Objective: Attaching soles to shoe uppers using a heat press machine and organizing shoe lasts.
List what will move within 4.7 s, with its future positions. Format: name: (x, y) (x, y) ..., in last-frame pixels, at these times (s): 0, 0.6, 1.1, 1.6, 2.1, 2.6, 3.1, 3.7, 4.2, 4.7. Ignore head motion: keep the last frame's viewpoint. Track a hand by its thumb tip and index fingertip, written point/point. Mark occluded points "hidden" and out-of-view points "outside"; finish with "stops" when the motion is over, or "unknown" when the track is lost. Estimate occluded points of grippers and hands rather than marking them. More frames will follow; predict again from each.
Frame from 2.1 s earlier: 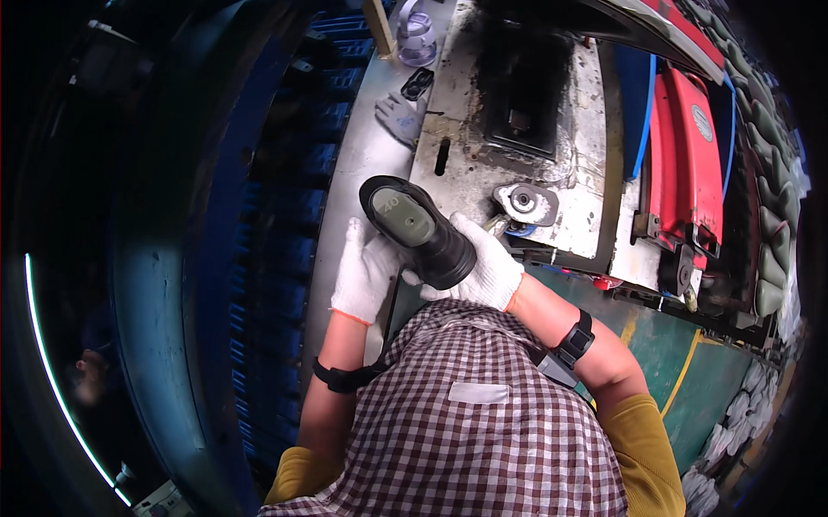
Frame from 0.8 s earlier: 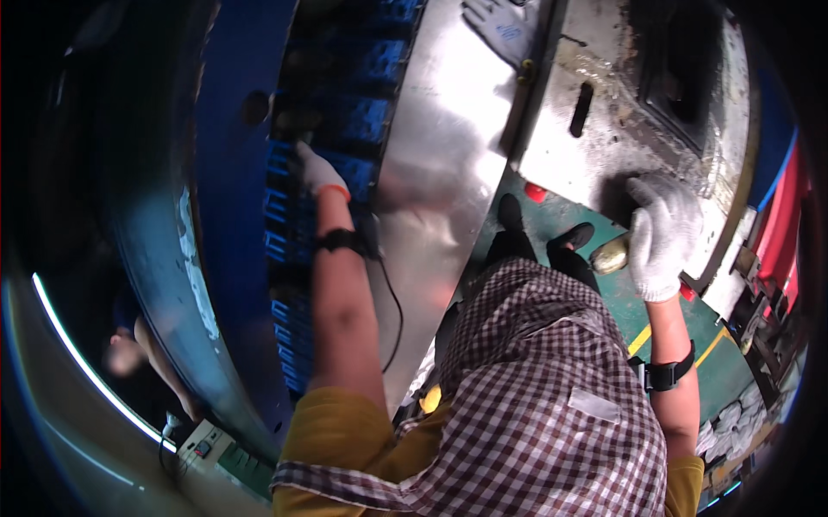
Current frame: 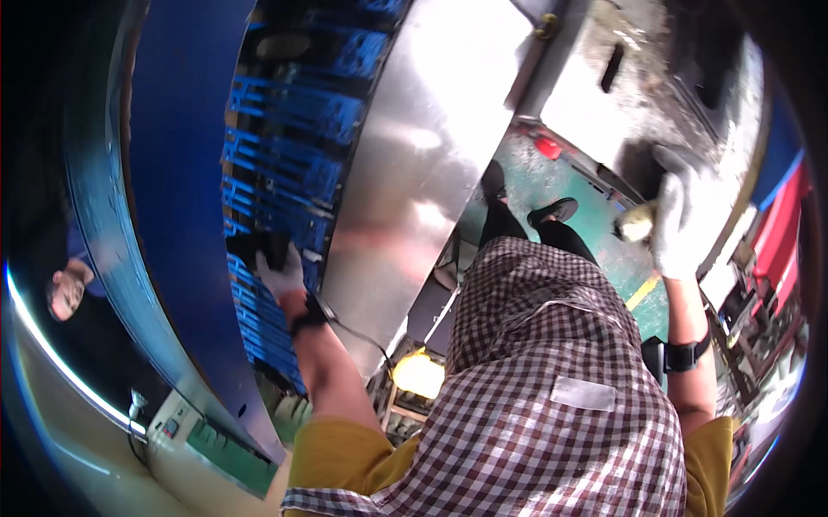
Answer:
black shoe on green last: (259, 249) (663, 89) (711, 45) (710, 55) hidden hidden hidden hidden hidden hidden
red press lid: hidden hidden hidden hidden hidden (723, 58) (735, 69) stops
red press lid: (779, 246) (779, 246) (779, 246) (779, 246) (779, 246) (779, 246) (779, 246) (779, 246) (785, 212) hidden
press latch with brass-colored handle: (644, 213) (644, 213) (644, 213) (644, 213) (644, 213) (668, 203) (704, 211) stops
press latch with brass-colored handle: (738, 318) (738, 318) (738, 318) (738, 318) (738, 318) (738, 318) (738, 318) (725, 303) (731, 320) (731, 323)
left hand: (256, 252)/(265, 240) (612, 159)/(593, 83) unknown
right hand: (671, 176)/(661, 151) (670, 172)/(687, 103) (670, 40)/(702, 34) (702, 72)/(726, 70) (602, 256)/(591, 234) (648, 194)/(611, 170) (714, 278)/(710, 255) (726, 305)/(715, 309) (726, 322)/(723, 315) (755, 209)/(771, 201)

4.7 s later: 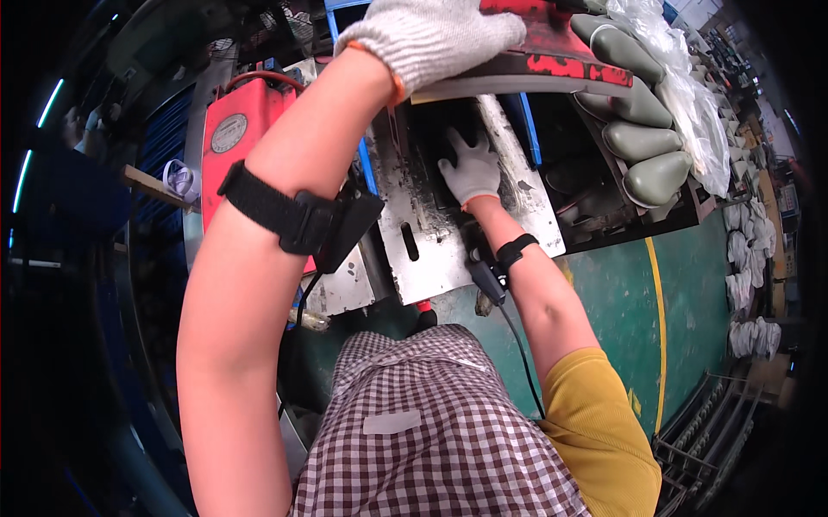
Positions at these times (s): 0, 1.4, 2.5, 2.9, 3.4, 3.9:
black shoe on green last: (459, 133) (307, 327) (299, 334) (262, 347) (238, 371) (185, 357)
red press lid: (530, 52) (498, 23) (498, 23) (498, 23) (498, 23) hidden
left hand: (510, 17)/outside (187, 323)/(207, 300) (219, 361)/(194, 347) (192, 370)/(199, 352) (200, 376)/(206, 367) (172, 350)/(180, 355)
right hand: (443, 165)/(454, 130) (337, 322)/(324, 314) (324, 324)/(307, 341) (264, 337)/(253, 348) (226, 360)/(219, 341) (330, 302)/(318, 276)

